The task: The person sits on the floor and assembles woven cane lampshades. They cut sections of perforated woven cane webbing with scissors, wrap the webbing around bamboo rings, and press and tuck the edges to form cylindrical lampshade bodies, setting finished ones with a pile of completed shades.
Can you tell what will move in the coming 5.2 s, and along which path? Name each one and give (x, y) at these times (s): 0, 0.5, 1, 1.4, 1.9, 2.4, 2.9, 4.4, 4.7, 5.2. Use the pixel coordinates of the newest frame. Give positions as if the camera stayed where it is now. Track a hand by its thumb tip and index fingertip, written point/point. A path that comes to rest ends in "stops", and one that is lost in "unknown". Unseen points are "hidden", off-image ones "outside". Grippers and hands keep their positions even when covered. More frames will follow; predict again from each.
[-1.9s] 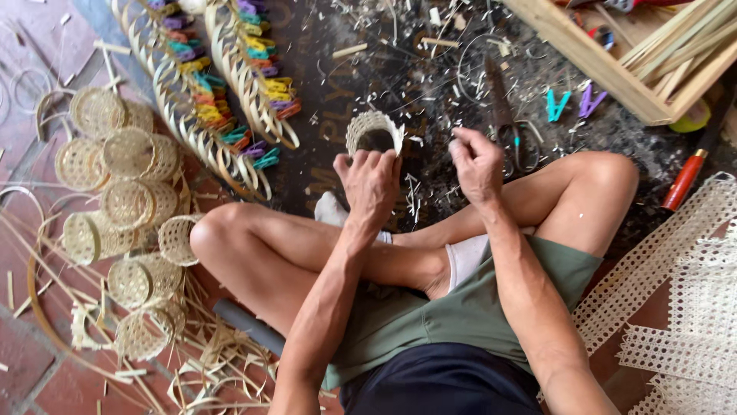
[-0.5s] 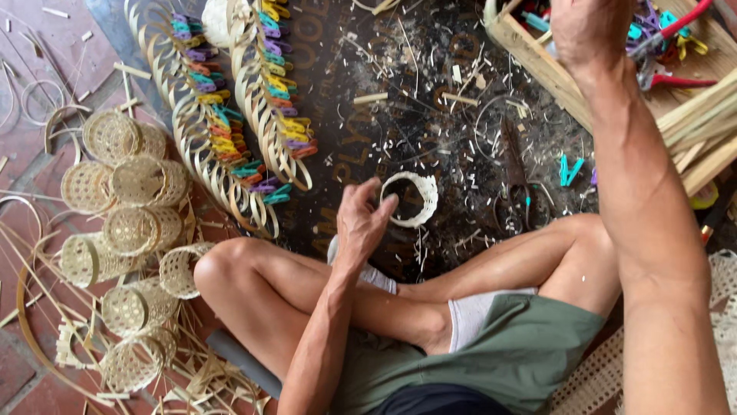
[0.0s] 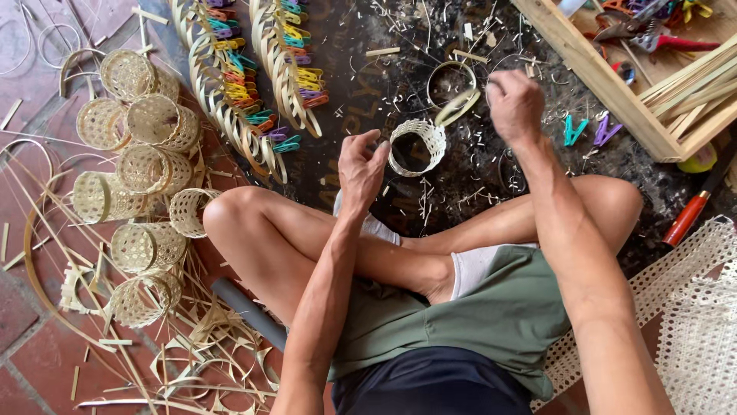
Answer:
curved bamboo strip: (458, 107) (451, 121) (503, 107) (469, 136) (437, 165) (436, 164) (428, 175) (423, 167) stops
left hand: (387, 144)/(377, 130) (391, 145)/(382, 133) (392, 147)/(383, 138) (392, 145)/(395, 135) (411, 159)/(419, 168) (406, 157)/(413, 166) (410, 166)/(413, 160) (404, 151)/(398, 132) (406, 148)/(399, 140) (408, 141)/(409, 138)
right hand: (494, 75)/(489, 69) (470, 139)/(457, 119) (523, 112)/(520, 98) (507, 135)/(494, 118) (454, 151)/(447, 139) (454, 158)/(452, 145) (449, 170)/(453, 150) (442, 151)/(447, 137) (440, 142)/(443, 130) (439, 137)/(443, 133)

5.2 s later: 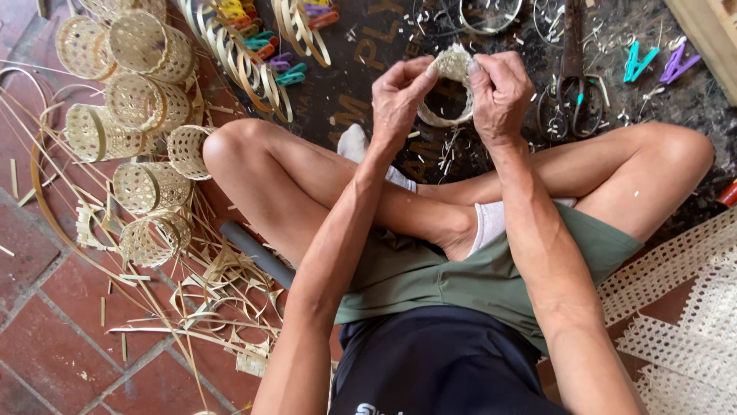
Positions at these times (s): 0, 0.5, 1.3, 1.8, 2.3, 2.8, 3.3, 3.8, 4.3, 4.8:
woven cane cylinder shade: (448, 88) (447, 89) (448, 95) (449, 100) (448, 99) (446, 96) (450, 96) (439, 101) (29, 112) (65, 187)
curved bamboo strip: (446, 104) (446, 103) (447, 99) (452, 86) (452, 83) (445, 79) (453, 79) hidden hidden hidden
left hand: (432, 68)/(433, 65) (436, 55)/(442, 54) (429, 51)/(447, 57) (437, 77)/(432, 67) (432, 65)/(428, 73) (429, 73)/(427, 83) (436, 77)/(427, 78) (405, 88)/(399, 88) outside/(2, 130) (30, 191)/(39, 196)
right hand: (471, 63)/(476, 57) (467, 62)/(471, 59) (472, 60)/(467, 71) (470, 93)/(475, 60) (477, 91)/(479, 74) (460, 49)/(466, 73) (462, 83)/(477, 68) (473, 92)/(476, 74) (492, 93)/(490, 86) (490, 105)/(488, 100)

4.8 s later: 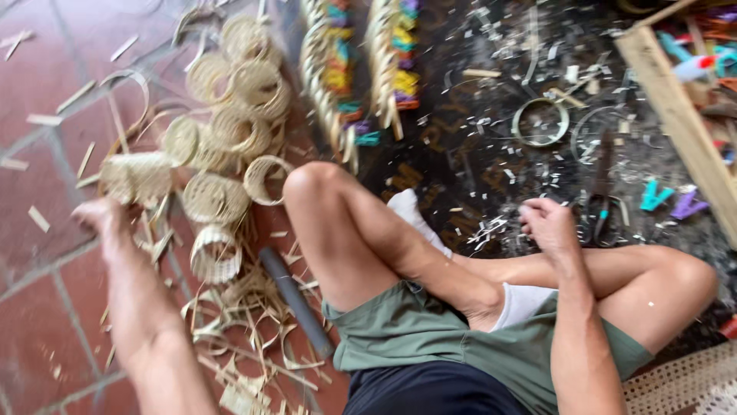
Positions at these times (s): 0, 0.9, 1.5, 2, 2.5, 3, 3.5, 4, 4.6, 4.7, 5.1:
perforated cane webbing piece: outside outside outside outside (670, 388) (617, 227) (480, 147) (460, 124) (489, 149) (492, 148) (477, 143)
black metal scissors: (601, 190) (601, 190) (601, 190) (601, 190) (601, 190) (602, 189) (603, 187) (618, 180) (586, 220) (586, 222) (566, 229)
left hand: (109, 186)/(114, 192) (192, 105)/(186, 87) (465, 224)/(478, 210) (461, 228)/(471, 211) (473, 232)/(484, 211) (521, 254)/(530, 253) (508, 172)/(516, 179) (512, 136)/(534, 140) (529, 171)/(543, 176) (530, 171)/(545, 179) (508, 152)/(525, 161)
right hand: (524, 209)/(522, 205) (568, 212)/(568, 202) outside outside unknown

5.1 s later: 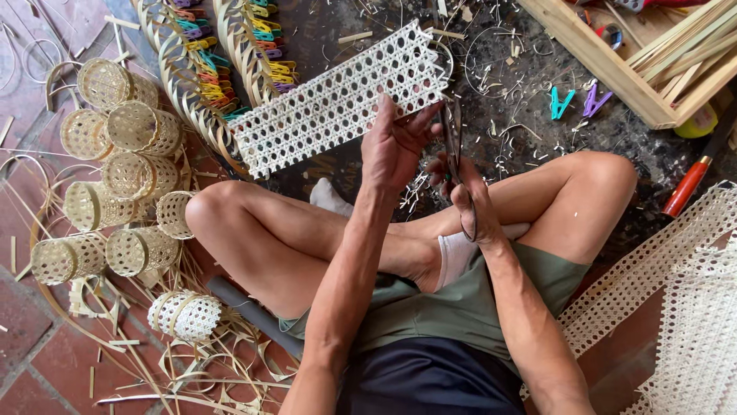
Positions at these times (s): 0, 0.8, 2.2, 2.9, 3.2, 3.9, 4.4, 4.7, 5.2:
perforated cane webbing piece: (339, 101) (341, 115) (367, 131) (347, 83) (350, 98) (410, 240) (416, 235) (406, 209) (405, 235)
black metal scissors: (454, 156) (472, 155) (491, 144) (509, 92) (506, 115) stops
left hand: (383, 99)/(402, 102) (414, 116)/(418, 87) (435, 144)/(448, 130) (410, 131)/(417, 130) (402, 138)/(407, 134) (399, 222)/(419, 198) (388, 299)/(403, 275) (389, 261)/(389, 259) (393, 232)/(380, 202)
right hand: (462, 191)/(439, 155) (449, 176)/(451, 151) (469, 177)/(467, 172) (504, 123)/(525, 116) (490, 126)/(475, 136) (448, 162)/(439, 158) (441, 154)/(443, 145) (435, 173)/(434, 162) (453, 235)/(435, 223)

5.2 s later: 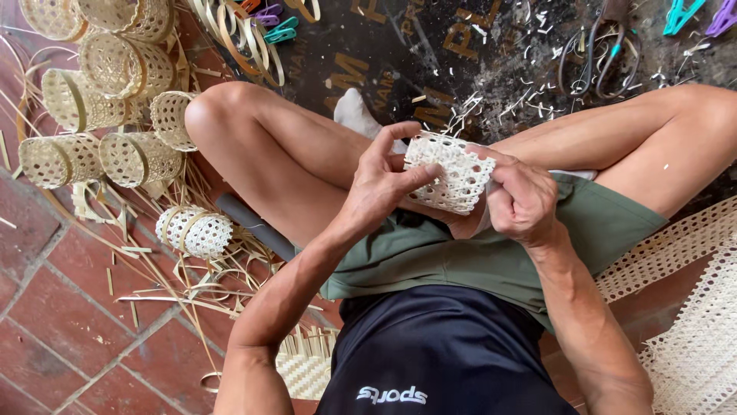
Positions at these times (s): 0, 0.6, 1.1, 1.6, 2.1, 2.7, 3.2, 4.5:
perforated cane webbing piece: (447, 173) (447, 192) (439, 206) (445, 193) (446, 156) (467, 122) (460, 82) (448, 84)
left hand: (434, 169)/(420, 129) (433, 209)/(425, 180) (419, 215)/(429, 204) (424, 201)/(436, 194) (430, 173)/(436, 166) (450, 174)/(447, 154) (439, 129)/(446, 110) (455, 142)/(405, 42)
right hand: (506, 179)/(489, 163) (481, 213)/(506, 158) (460, 219)/(484, 168) (472, 209)/(492, 160) (469, 187)/(502, 121) (478, 174)/(482, 148) (474, 132)/(476, 113) (467, 124)/(470, 110)

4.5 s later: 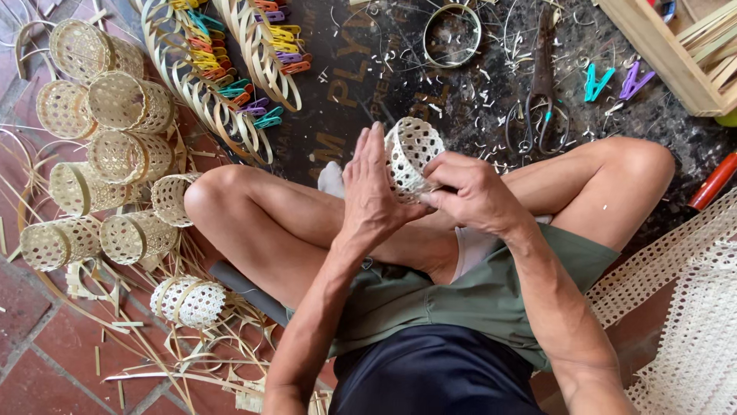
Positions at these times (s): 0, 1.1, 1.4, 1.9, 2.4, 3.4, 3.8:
bamboo ring: (451, 36) (416, 148) (422, 162) (435, 192) (438, 214) (379, 139) hidden
perforated cane webbing piece: (412, 159) (411, 159) (417, 169) (428, 190) (431, 210) (405, 152) (418, 170)
left hand: (425, 204)/(373, 130) (421, 199)/(385, 124) (426, 215)/(393, 129) (428, 233)/(404, 163) (428, 253)/(411, 184) (392, 169)/(376, 144) (410, 207)/(392, 165)
right hand: (431, 190)/(433, 178) (448, 171)/(447, 164) (448, 193)/(450, 173) (460, 174)/(460, 163) (454, 177)/(454, 174) (444, 198)/(432, 181) (437, 197)/(444, 190)

